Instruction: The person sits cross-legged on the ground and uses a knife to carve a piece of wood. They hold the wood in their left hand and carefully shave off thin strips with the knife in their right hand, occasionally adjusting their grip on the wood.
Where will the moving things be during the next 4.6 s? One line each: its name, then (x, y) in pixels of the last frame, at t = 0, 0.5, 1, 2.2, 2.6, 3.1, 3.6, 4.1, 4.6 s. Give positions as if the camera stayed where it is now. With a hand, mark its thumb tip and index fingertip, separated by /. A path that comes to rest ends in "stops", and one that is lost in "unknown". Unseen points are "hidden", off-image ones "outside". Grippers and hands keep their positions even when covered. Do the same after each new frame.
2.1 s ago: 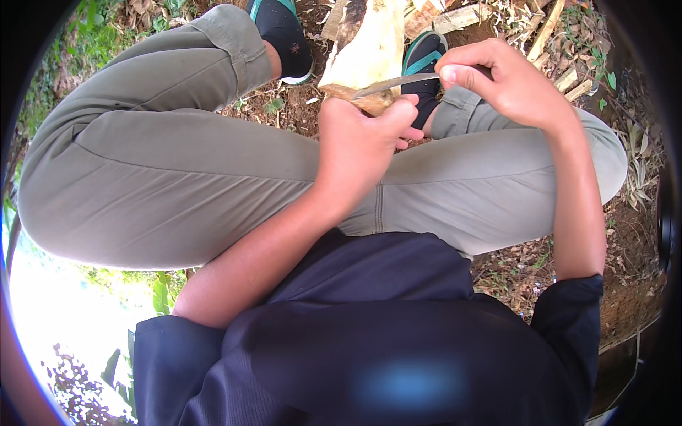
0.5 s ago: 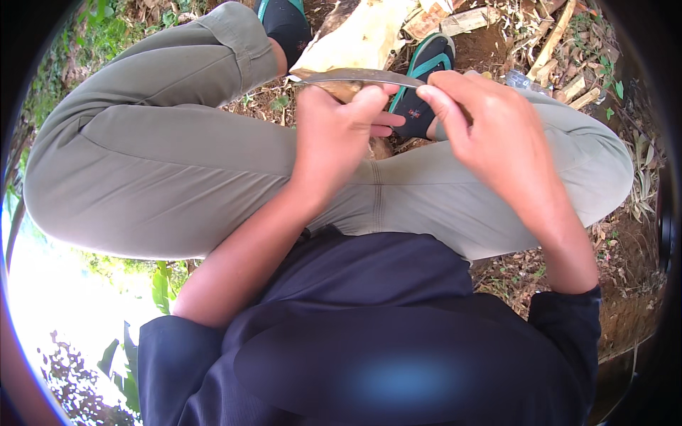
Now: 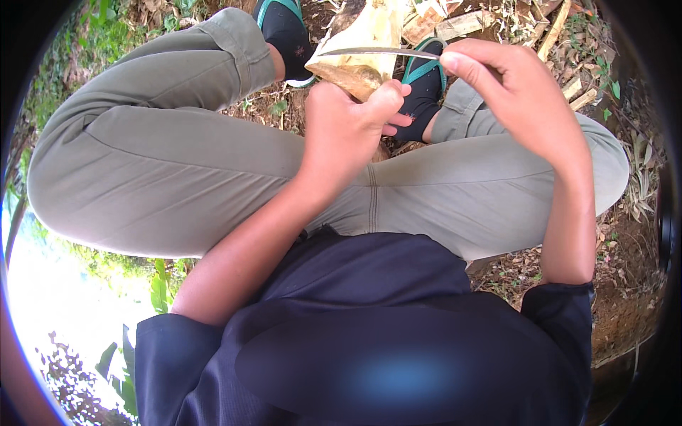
pale wooden plank: (367, 37) (365, 39) (355, 37) (353, 40) (359, 36) (371, 35) (368, 40) stops
curved knife with wooden handle: (407, 52) (421, 67) (408, 69) (397, 85) (406, 79) (422, 79) (442, 103) (433, 112) (435, 104)
left hand: (392, 81)/(394, 77) (392, 84)/(396, 79) (388, 81)/(396, 86) (383, 84)/(390, 90) (389, 85)/(393, 78) (375, 75)/(397, 86) (358, 101)/(368, 85) (356, 100)/(364, 81) (355, 95)/(363, 82)
right hand: (453, 62)/(454, 63) (458, 70)/(467, 73) (448, 81)/(454, 75) (438, 99)/(450, 109) (442, 91)/(454, 115) (457, 86)/(463, 107) (482, 108)/(490, 126) (474, 116)/(487, 135) (480, 108)/(488, 125)

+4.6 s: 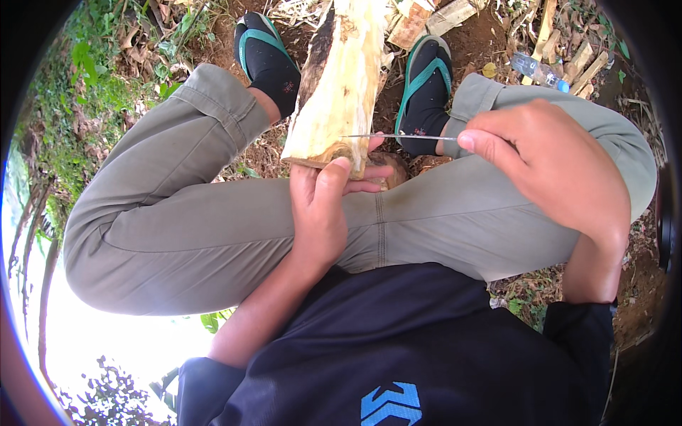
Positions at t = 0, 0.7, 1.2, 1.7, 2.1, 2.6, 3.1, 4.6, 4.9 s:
pale wooden plank: (342, 80) (345, 80) (355, 81) (357, 76) (354, 72) (369, 71) (359, 60) (354, 50) (351, 48)
curved knife with wooden handle: (428, 137) (427, 142) (434, 166) (423, 169) (414, 166) (440, 162) (421, 151) (414, 133) (409, 129)
left hand: (339, 151)/(352, 121) (351, 152)/(355, 121) (369, 156)/(372, 123) (361, 150)/(358, 114) (353, 146)/(354, 112) (373, 147)/(378, 111) (360, 130)/(363, 109) (354, 111)/(366, 124) (342, 106)/(356, 123)
right hand: (478, 137)/(492, 149) (474, 149)/(498, 158) (467, 198)/(487, 197) (443, 199)/(465, 213) (432, 194)/(451, 210) (467, 194)/(485, 198) (437, 181)/(458, 198) (426, 158)/(447, 170) (419, 150)/(439, 160)

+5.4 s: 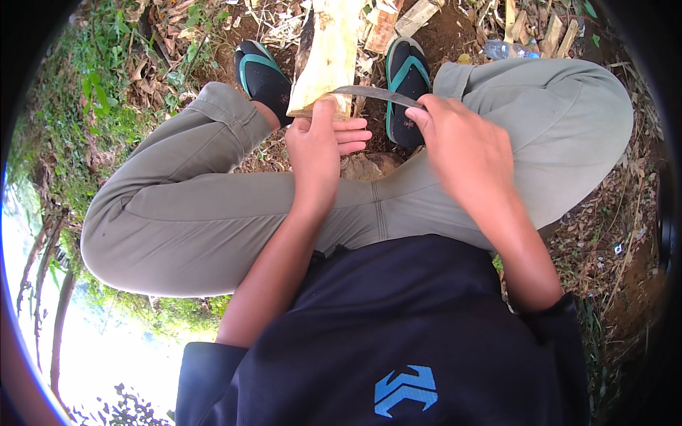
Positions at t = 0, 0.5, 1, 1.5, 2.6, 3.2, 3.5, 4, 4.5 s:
curved knife with wooden handle: (399, 99) (401, 100) (392, 107) (383, 111) (366, 92) (356, 79) (348, 64) (340, 61) (340, 33)
left hand: (327, 97)/(341, 111) (325, 86)/(343, 102) (319, 89)/(343, 108) (324, 101)/(343, 116) (318, 101)/(336, 114) (313, 95)/(331, 109) (317, 93)/(336, 106) (307, 94)/(330, 105) (310, 87)/(334, 97)
right hand: (419, 111)/(439, 121) (430, 118)/(434, 102) (423, 138)/(413, 121) (405, 147)/(399, 127) (391, 116)/(383, 104) (382, 106)/(376, 95) (369, 88)/(362, 76) (368, 79)/(361, 71) (361, 47)/(353, 40)

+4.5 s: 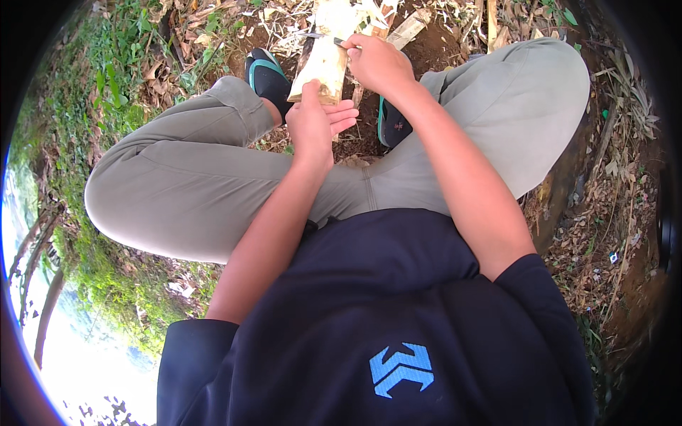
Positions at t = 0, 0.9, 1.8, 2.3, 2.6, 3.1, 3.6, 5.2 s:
curved knife with wooden handle: (338, 42) (340, 49) (347, 65) (372, 76) (372, 80) (371, 79) (369, 78) (356, 49)
left hand: (311, 81)/(330, 95) (313, 85)/(329, 88) (324, 85)/(329, 87) (339, 82)/(346, 83) (328, 82)/(337, 81) (333, 85)/(339, 84) (326, 87)/(336, 89) (356, 92)/(352, 94)
right hand: (355, 53)/(348, 49) (357, 52)/(355, 49) (372, 72)/(367, 64) (401, 99)/(394, 88) (402, 101)/(395, 91) (402, 92)/(393, 82) (402, 92)/(393, 84) (347, 73)/(355, 76)

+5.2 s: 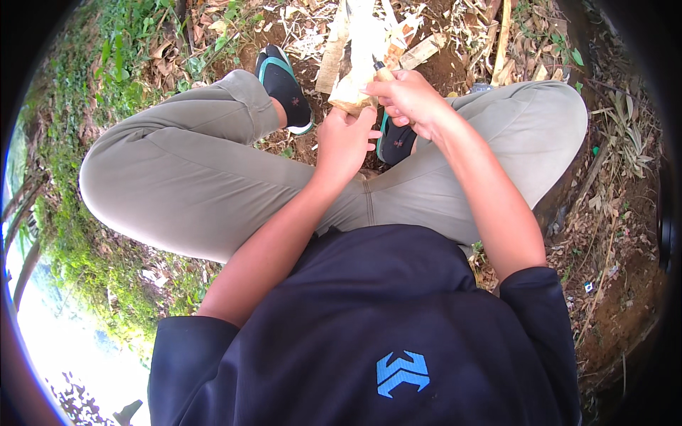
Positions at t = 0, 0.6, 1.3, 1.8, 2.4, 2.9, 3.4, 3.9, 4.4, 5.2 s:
pale wooden plank: (360, 55) (354, 53) (357, 58) (361, 59) (351, 63) (356, 65) (353, 77) (340, 77) (345, 62) (324, 79)
curved knife with wooden handle: (378, 65) (370, 49) (447, 9) (435, 6) (373, 38) (401, 114) (393, 128) (374, 124) (363, 104) (353, 115)
left hand: (370, 107)/(364, 107) (369, 107)/(365, 107) (355, 105)/(354, 103) (348, 92)/(346, 101) (326, 89)/(339, 97) (327, 95)/(341, 106) (332, 103)/(345, 119) (316, 98)/(329, 111) (312, 89)/(320, 104) (325, 106)/(325, 111)
right hand: (366, 87)/(373, 91) (355, 83)/(365, 87) (413, 30)/(426, 37) (410, 27)/(425, 35) (372, 66)/(389, 69) (424, 131)/(428, 155) (413, 143)/(419, 160) (386, 143)/(398, 152) (376, 123)/(386, 133) (375, 130)/(381, 135)

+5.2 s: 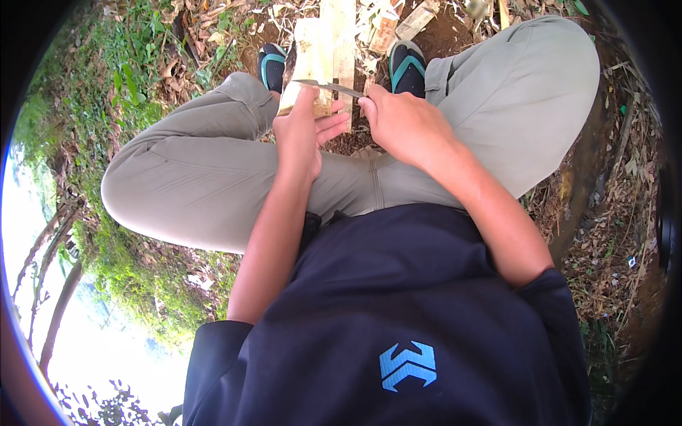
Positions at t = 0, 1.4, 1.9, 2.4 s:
curved knife with wooden handle: (345, 91) (327, 82) (344, 78) (336, 56)
left hand: (315, 87)/(321, 93) (292, 90)/(308, 94) (305, 87)/(316, 94) (308, 85)/(320, 93)
right hand: (368, 101)/(379, 105) (346, 90)/(359, 95) (369, 82)/(384, 95) (352, 65)/(367, 76)

